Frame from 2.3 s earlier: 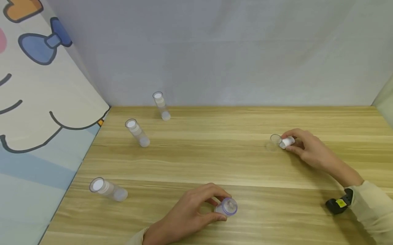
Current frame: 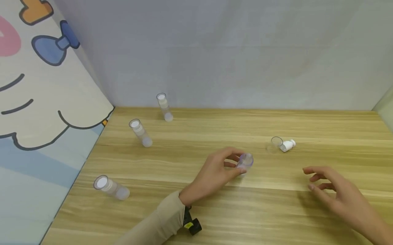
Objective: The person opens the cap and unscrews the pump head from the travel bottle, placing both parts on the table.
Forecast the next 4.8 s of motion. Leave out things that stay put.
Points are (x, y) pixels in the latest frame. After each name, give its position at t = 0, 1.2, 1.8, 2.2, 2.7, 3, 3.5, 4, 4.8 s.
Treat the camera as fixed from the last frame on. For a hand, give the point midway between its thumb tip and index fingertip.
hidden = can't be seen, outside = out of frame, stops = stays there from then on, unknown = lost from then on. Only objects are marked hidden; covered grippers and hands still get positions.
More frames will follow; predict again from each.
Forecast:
clear travel bottle body: (244, 163) (253, 147) stops
left hand: (241, 160) (249, 145) (242, 147) (229, 156) (207, 162) (189, 162) (162, 159) (137, 163) (122, 171)
right hand: (296, 175) (290, 195) (286, 197) (284, 197) (282, 198) (281, 198) (280, 199) stops

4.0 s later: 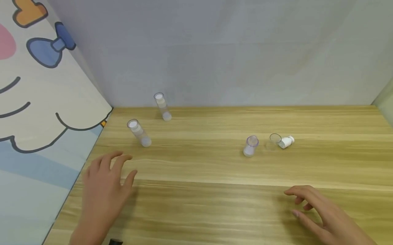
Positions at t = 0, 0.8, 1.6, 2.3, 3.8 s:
clear travel bottle body: (119, 192) (119, 192) (119, 192) (135, 187) (211, 181)
white pump head: hidden hidden (105, 185) (120, 183) (191, 178)
clear plastic cap: hidden hidden hidden (117, 183) (185, 178)
left hand: (136, 163) (121, 171) (119, 179) (132, 176) (196, 175)
right hand: (279, 197) (278, 198) (278, 199) (275, 194) (235, 175)

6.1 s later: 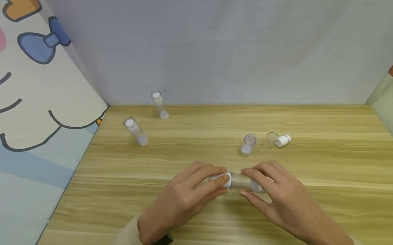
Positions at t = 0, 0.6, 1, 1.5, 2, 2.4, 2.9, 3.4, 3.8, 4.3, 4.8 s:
clear travel bottle body: (247, 182) (251, 189) (263, 190) (270, 194) (271, 198) (269, 199) (269, 199) (269, 199) (271, 199) (266, 199) (257, 206)
white pump head: (225, 180) (228, 185) (235, 185) (244, 187) (246, 192) (244, 193) (244, 193) (244, 193) (247, 191) (245, 194) (239, 204)
clear plastic cap: (219, 179) (217, 184) hidden hidden hidden hidden hidden hidden hidden (211, 151) (211, 151)
left hand: (224, 181) (221, 186) (214, 173) (214, 158) (212, 151) (211, 150) (213, 152) (215, 151) (212, 150) (237, 194) (243, 202)
right hand: (236, 180) (242, 187) (249, 187) (255, 190) (256, 193) (255, 194) (255, 194) (255, 194) (257, 194) (251, 195) (242, 203)

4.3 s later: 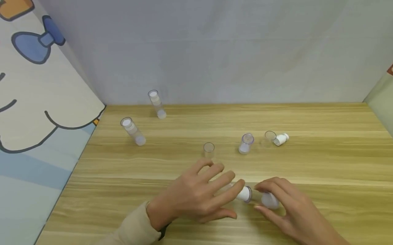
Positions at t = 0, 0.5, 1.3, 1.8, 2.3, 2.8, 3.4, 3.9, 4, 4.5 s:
clear travel bottle body: (264, 198) (255, 204) (250, 210) (246, 207) (250, 205) (252, 212) (250, 212) stops
white pump head: (243, 193) (237, 203) (242, 204) (245, 204) (245, 202) (245, 211) (242, 214) (243, 213) (243, 213) (240, 215)
left hand: (235, 193) (241, 201) (241, 205) (248, 205) (245, 198) (245, 208) (241, 211) (245, 210) (245, 211) (242, 214)
right hand: (249, 194) (240, 202) (237, 207) (236, 201) (237, 200) (239, 203) (237, 206) (238, 205) (238, 206) (235, 210)

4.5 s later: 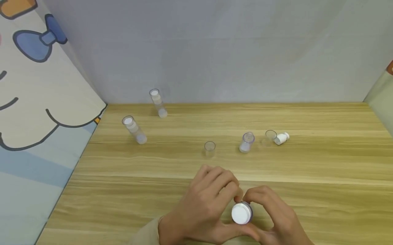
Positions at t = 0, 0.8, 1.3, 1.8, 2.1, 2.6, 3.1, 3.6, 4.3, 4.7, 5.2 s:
clear travel bottle body: (249, 212) (249, 215) (249, 212) (246, 214) (241, 219) (244, 215) (245, 211) stops
white pump head: (241, 213) (240, 213) (240, 210) (238, 209) (234, 217) (232, 213) (230, 209) (218, 190) (200, 157) (197, 150) (195, 148)
left hand: (244, 212) (244, 212) (242, 212) (248, 210) (243, 216) (235, 210) (230, 209) (219, 191) (201, 158) (198, 148) (196, 146)

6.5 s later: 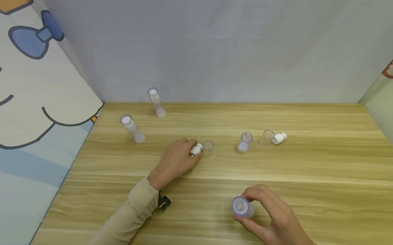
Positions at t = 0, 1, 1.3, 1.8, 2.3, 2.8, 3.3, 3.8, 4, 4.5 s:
clear travel bottle body: (243, 208) (243, 208) (243, 206) (242, 204) (236, 192) (232, 172) (231, 155) (227, 148) (225, 149) (222, 149)
left hand: (197, 147) (184, 141) (171, 136) (146, 127) (134, 123) (133, 121) (134, 121) (132, 121) stops

